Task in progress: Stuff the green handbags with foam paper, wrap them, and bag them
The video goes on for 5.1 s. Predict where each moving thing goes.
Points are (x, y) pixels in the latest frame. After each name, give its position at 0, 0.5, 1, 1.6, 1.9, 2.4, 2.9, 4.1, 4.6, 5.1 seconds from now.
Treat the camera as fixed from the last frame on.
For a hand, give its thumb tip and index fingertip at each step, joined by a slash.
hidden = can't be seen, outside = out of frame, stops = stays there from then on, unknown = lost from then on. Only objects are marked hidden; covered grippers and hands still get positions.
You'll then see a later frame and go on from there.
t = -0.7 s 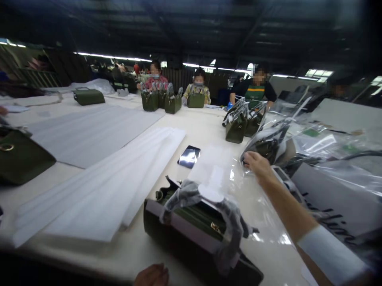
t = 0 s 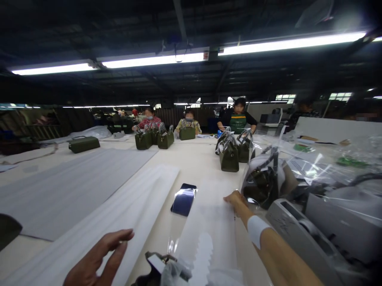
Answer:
green handbag: (164, 274) (164, 274) (164, 274) (164, 274) outside outside outside outside outside outside
white foam sheet: (191, 280) (201, 202) (191, 220) outside outside hidden hidden hidden (209, 269) (209, 269)

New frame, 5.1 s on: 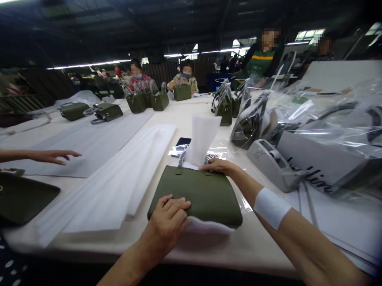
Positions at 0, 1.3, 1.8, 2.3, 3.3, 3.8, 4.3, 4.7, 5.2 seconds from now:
green handbag: (197, 197) (194, 191) (192, 193) (196, 192) (190, 192) stops
white foam sheet: (202, 143) (200, 179) (193, 184) (198, 182) hidden hidden (188, 190) stops
piece of clear tape: hidden hidden hidden hidden hidden (304, 167) (300, 179) (259, 217) (219, 223)
left hand: (186, 216)/(188, 221) (219, 212)/(224, 209) (216, 214)/(223, 204) (218, 217)/(228, 212) unknown

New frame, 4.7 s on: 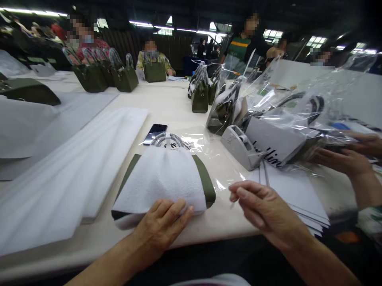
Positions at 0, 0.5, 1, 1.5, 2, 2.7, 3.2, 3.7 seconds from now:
green handbag: (164, 184) (164, 184) (164, 184) (164, 184) (164, 184) (164, 184) (169, 189) (170, 191)
white foam sheet: (162, 181) (160, 181) (159, 181) (161, 182) (162, 180) (168, 184) (152, 188) (154, 196)
piece of clear tape: (232, 199) (194, 211) (191, 209) (199, 213) (201, 210) hidden hidden hidden
left hand: (175, 220)/(192, 212) (174, 221)/(192, 211) (178, 222)/(191, 212) (183, 220)/(189, 216) (182, 223)/(193, 215) (115, 232)/(108, 223) (125, 218)/(120, 223) (124, 216)/(119, 212)
right hand: (239, 191)/(232, 190) (198, 211)/(195, 214) (194, 209)/(193, 216) (198, 219)/(210, 214) (210, 209)/(215, 211) (134, 204)/(124, 189) (131, 202)/(119, 191) (137, 233)/(115, 226)

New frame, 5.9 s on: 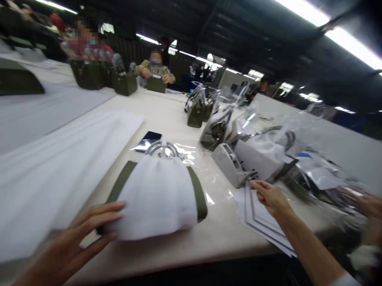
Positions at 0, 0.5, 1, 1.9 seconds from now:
white foam sheet: (156, 197) (152, 206) (154, 204) (162, 201)
piece of clear tape: (248, 185) (104, 264) (114, 249) (125, 252)
left hand: (110, 228)/(122, 216) (107, 247)/(108, 220) (108, 247)/(122, 233) (122, 245)/(125, 236)
right hand: (250, 182)/(251, 186) (115, 259)/(114, 250) (114, 270)/(133, 234) (132, 256)/(130, 247)

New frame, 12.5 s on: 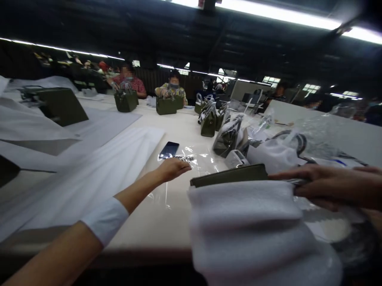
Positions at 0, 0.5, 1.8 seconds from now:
green handbag: (251, 222) (189, 230) (202, 195)
white foam sheet: (254, 234) (195, 219) (213, 189)
clear printed plastic bag: (185, 179) (201, 177) (202, 176)
left hand: (190, 170)/(189, 171) (190, 177)/(190, 178) (162, 192)/(162, 200)
right hand: (296, 176)/(278, 171) (236, 226)/(236, 230) (230, 217)/(227, 221)

